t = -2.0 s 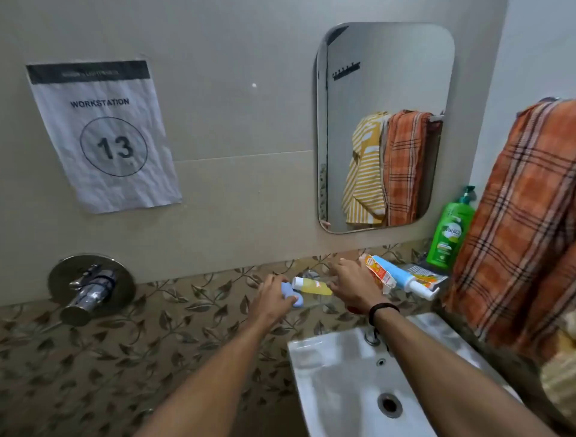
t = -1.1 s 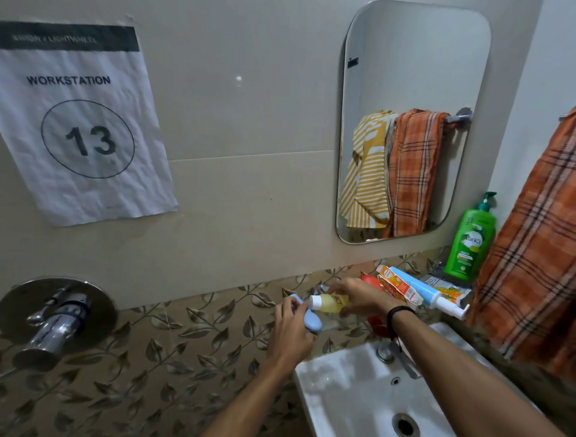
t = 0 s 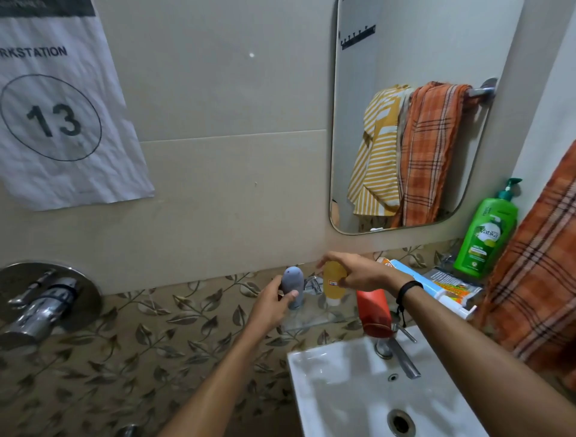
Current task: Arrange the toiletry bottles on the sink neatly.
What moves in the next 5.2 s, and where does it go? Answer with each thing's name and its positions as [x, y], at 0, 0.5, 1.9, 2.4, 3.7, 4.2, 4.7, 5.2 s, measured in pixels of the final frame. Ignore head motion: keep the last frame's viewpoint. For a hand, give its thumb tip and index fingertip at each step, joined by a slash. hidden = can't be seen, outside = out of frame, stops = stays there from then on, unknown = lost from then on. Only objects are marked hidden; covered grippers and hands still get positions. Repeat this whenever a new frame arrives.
small lavender-blue bottle: [292, 285] [294, 287] [304, 287] stops
red shampoo bottle: [373, 312] [373, 312] [370, 298] [391, 286] [383, 264] stops
left hand: [295, 294]/[292, 280] [295, 300]/[295, 281] [320, 277]/[318, 257] [350, 309]/[359, 294] [396, 318]/[375, 276] [395, 309]/[369, 273] [394, 303]/[371, 270] [393, 304]/[370, 269]
right hand: [339, 283]/[320, 267] [347, 283]/[323, 272] [353, 352]/[356, 308] [398, 301]/[394, 278] [403, 251]/[399, 217] [429, 282]/[429, 263] [394, 272]/[389, 255] [397, 275]/[393, 256]

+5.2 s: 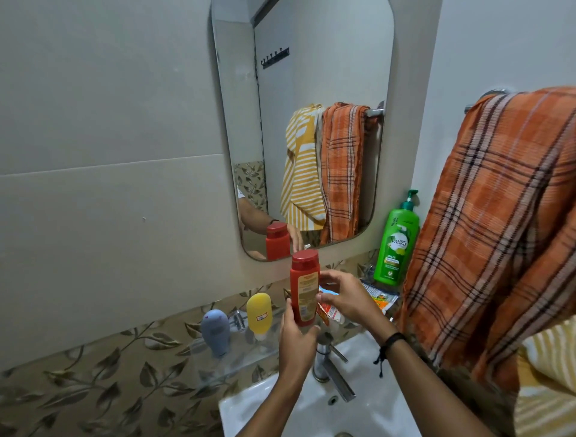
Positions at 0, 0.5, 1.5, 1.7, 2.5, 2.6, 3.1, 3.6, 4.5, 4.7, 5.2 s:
light blue pump bottle: [328, 291] [349, 303] [353, 276] [354, 275] stops
left hand: [317, 330]/[293, 294] [323, 354]/[314, 315] [360, 335]/[347, 289] [358, 327]/[349, 289] [346, 305]/[336, 276] [348, 303]/[335, 277] [348, 306]/[334, 278] [351, 302]/[335, 276] [356, 304]/[339, 280] stops
right hand: [318, 298]/[314, 279] [373, 331]/[366, 304] [347, 259]/[347, 243] [349, 258]/[348, 243] [349, 262]/[343, 241] [346, 264]/[344, 240] [352, 259]/[343, 243] [355, 254]/[341, 238] [349, 275]/[343, 252] [354, 280]/[347, 247] [377, 258]/[399, 241]

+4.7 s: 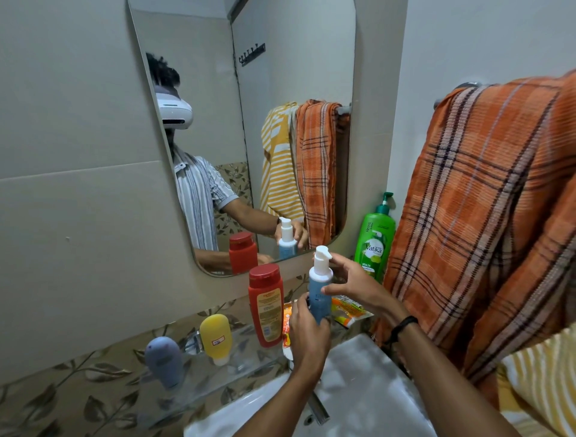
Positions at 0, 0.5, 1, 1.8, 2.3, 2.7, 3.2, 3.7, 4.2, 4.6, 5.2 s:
green pump bottle: [374, 245] [375, 246] [373, 245] [370, 252] [376, 252] [363, 255] [373, 252] stops
left hand: [325, 319]/[310, 293] [327, 321]/[312, 293] [325, 320]/[310, 292] [325, 320]/[309, 292] [326, 321]/[310, 292] [334, 308]/[311, 290] [332, 313]/[306, 290] [345, 342]/[342, 312] [373, 353]/[362, 325] [367, 362]/[345, 325] [370, 341]/[354, 301]
right hand: [322, 295]/[315, 258] [350, 268]/[373, 248] [351, 261]/[397, 234] [354, 274]/[386, 237] [359, 274]/[390, 240] [346, 277]/[374, 243] [355, 275]/[385, 240] [353, 275]/[383, 243] [354, 275]/[383, 245] [354, 274]/[384, 244] [352, 277]/[391, 245]

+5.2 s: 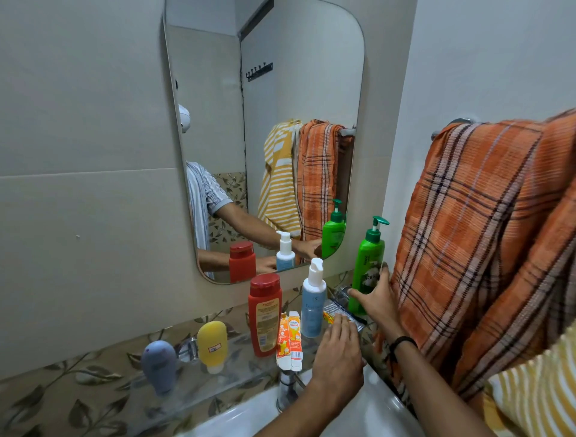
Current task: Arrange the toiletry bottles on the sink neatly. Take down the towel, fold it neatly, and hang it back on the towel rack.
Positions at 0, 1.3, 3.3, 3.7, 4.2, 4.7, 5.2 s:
orange plaid towel: [479, 257] [498, 267] hidden hidden hidden hidden hidden
left hand: [362, 356]/[349, 315] [347, 363]/[352, 360] outside unknown
right hand: [347, 292]/[385, 263] [447, 307]/[445, 302] unknown

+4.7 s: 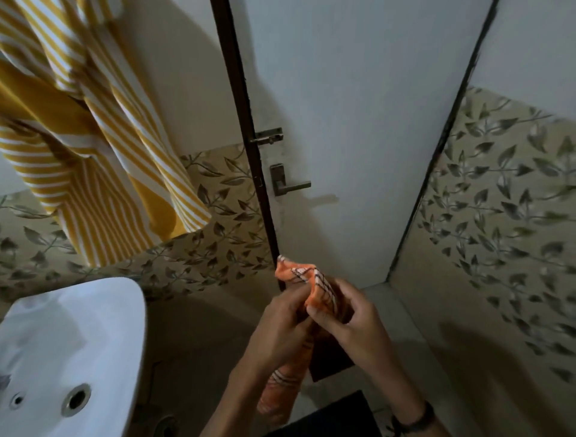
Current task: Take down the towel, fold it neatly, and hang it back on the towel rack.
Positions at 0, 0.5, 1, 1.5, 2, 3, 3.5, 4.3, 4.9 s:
orange plaid towel: [301, 320] [319, 333] [296, 344] [307, 350] [294, 367] [280, 334] [266, 348] [274, 361] [271, 373]
left hand: [322, 304]/[334, 295] [296, 311]/[297, 312] [296, 308]/[306, 305] [289, 355]/[284, 353] [287, 298]/[296, 308] [251, 301]/[269, 308] [271, 323]/[272, 314] [278, 331]/[278, 307] [268, 338]/[270, 326]
right hand: [306, 305]/[313, 277] [356, 288]/[344, 275] [287, 343]/[296, 287] [330, 290]/[328, 295] [275, 329]/[282, 284] [292, 289]/[285, 277] [279, 310]/[277, 302] [284, 317]/[274, 304] [275, 319]/[273, 319]

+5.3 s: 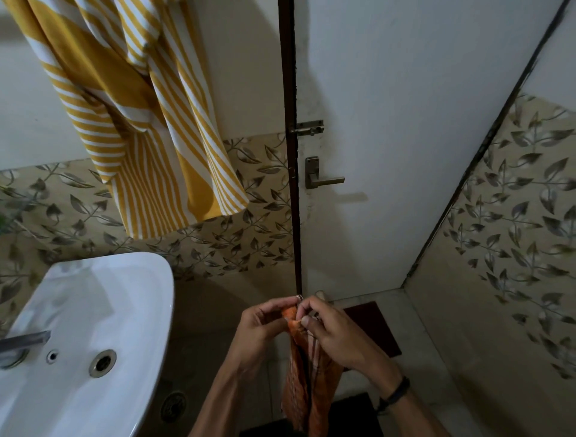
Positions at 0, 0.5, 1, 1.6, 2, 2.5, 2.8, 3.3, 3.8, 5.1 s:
orange plaid towel: [309, 365] [314, 372] [302, 333] [315, 329] [316, 344] [306, 337] [309, 328] [295, 331] [302, 367] [312, 380]
left hand: [294, 320]/[298, 300] [307, 340]/[315, 319] [308, 298]/[316, 272] [294, 282]/[300, 261] [257, 266]/[259, 248] [243, 302]/[238, 286] [215, 309]/[210, 294] [254, 298]/[252, 284] [222, 335]/[216, 333] [301, 316]/[302, 304]
right hand: [300, 316]/[299, 319] [313, 299]/[320, 305] [299, 363]/[317, 348] [340, 353]/[332, 348] [367, 348]/[365, 358] [349, 298]/[358, 285] [366, 285]/[374, 277] [336, 295]/[333, 288] [351, 332]/[345, 327] [304, 305]/[298, 305]

